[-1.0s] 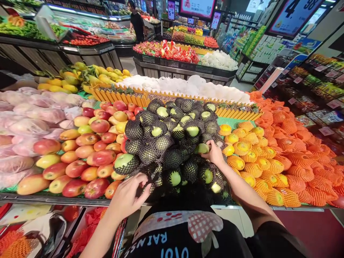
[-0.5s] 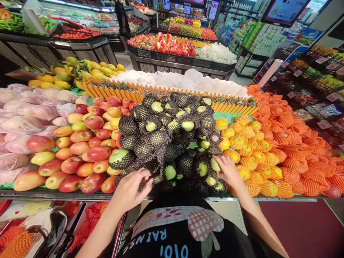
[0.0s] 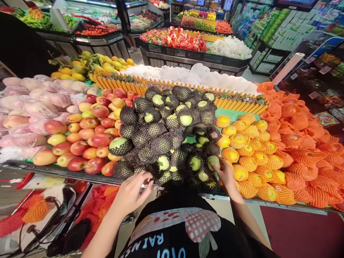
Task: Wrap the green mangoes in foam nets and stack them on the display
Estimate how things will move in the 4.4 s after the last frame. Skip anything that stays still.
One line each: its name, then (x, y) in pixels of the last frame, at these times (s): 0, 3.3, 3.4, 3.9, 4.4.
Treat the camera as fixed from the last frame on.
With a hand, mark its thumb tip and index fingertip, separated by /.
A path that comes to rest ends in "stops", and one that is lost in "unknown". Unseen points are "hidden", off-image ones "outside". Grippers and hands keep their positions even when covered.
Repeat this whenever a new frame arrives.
black foam net: hidden hidden (71, 210) (85, 215) (155, 201)
right hand: (212, 164)/(215, 158) (101, 186)/(108, 175) (91, 192)/(94, 183) (100, 210)/(109, 199) (165, 214)/(170, 218)

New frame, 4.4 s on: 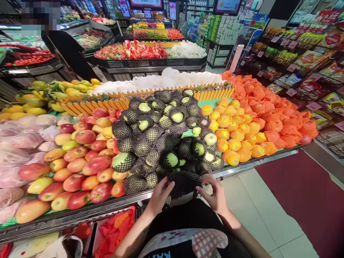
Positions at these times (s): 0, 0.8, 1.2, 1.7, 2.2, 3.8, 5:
green mango: (210, 139) (210, 139) (210, 139) (210, 139) (211, 138) (206, 132) (221, 160)
black foam net: (184, 183) (239, 157) (246, 149) (240, 139) (230, 129) (220, 129) (228, 159)
left hand: (175, 182)/(174, 182) (236, 159)/(234, 156) (244, 148)/(239, 145) (235, 140)/(233, 139) (221, 132)/(216, 130) (212, 126)/(212, 133) (211, 158)/(220, 155)
right hand: (197, 186)/(202, 188) (239, 161)/(229, 157) (245, 149)/(234, 151) (236, 134)/(233, 140) (233, 124)/(227, 130) unknown

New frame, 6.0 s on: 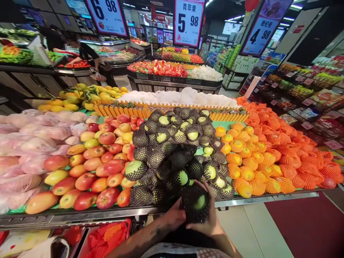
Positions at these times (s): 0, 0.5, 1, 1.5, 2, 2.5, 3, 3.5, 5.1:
green mango: (198, 202) (196, 204) (189, 179) (182, 114) stops
black foam net: (196, 204) (195, 205) (189, 181) (182, 113) stops
green mango: (208, 150) (208, 150) (208, 150) (208, 150) (208, 150) (208, 152) (207, 154) (222, 156) hidden
left hand: (187, 213)/(197, 200) (172, 219)/(181, 185) (191, 188)/(190, 163) (198, 124)/(189, 114) (209, 130)/(202, 120) (217, 150)/(219, 151) (217, 148)/(220, 152) (225, 157)/(226, 146) outside
right hand: (188, 230)/(204, 184) (182, 213)/(197, 188) (208, 198)/(219, 182) (270, 183)/(281, 194) (250, 160)/(255, 163) (223, 160)/(219, 154) (226, 160)/(224, 153) (226, 158)/(222, 152) unknown

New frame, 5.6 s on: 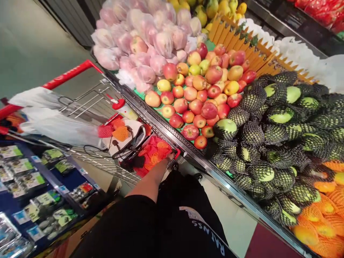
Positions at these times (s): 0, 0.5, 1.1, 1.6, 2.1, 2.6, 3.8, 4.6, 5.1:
green mango: hidden hidden (313, 197) (313, 197) (313, 197) (313, 197) outside (338, 246) outside
black foam net: hidden (154, 135) (209, 210) (215, 201) (277, 248) outside (339, 226) (325, 243) (331, 255)

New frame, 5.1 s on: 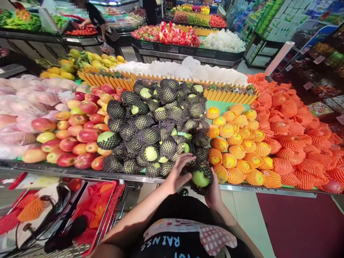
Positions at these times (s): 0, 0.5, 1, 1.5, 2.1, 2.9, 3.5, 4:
green mango: (200, 177) (174, 172) (137, 116) (140, 88) stops
black foam net: (200, 178) (177, 174) (143, 117) (141, 88) stops
green mango: (174, 132) hidden hidden hidden hidden (190, 130) (170, 146) (196, 155)
green mango in black net: hidden hidden hidden hidden (181, 147) (212, 154) (206, 121) (191, 126)
left hand: (195, 175)/(197, 160) (163, 184)/(172, 158) (127, 116)/(119, 97) (148, 98)/(136, 91) (190, 133)/(190, 134) (197, 137)/(192, 126) (181, 148)/(172, 134) (201, 157)/(196, 142)
right hand: (212, 168)/(204, 165) (179, 169)/(180, 166) (152, 158)/(157, 160) (147, 165)/(151, 168) (177, 153)/(186, 140) (206, 157)/(213, 150) (197, 125)/(207, 116) (186, 139)/(185, 128)

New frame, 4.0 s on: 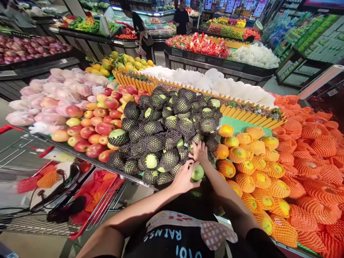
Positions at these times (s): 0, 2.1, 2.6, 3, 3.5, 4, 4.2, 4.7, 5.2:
green mango: (197, 173) hidden hidden hidden (199, 165) stops
black foam net: hidden (43, 208) (52, 206) (42, 199) (29, 198) (66, 225) (96, 227) (168, 215) (199, 188)
left hand: (200, 181)/(198, 163) (63, 208)/(60, 209) (78, 195)/(74, 200) (65, 192)/(60, 197) (34, 202)/(40, 195) (87, 214)/(96, 207) (107, 219)/(111, 217) (172, 208)/(172, 207) (198, 174)/(194, 179)

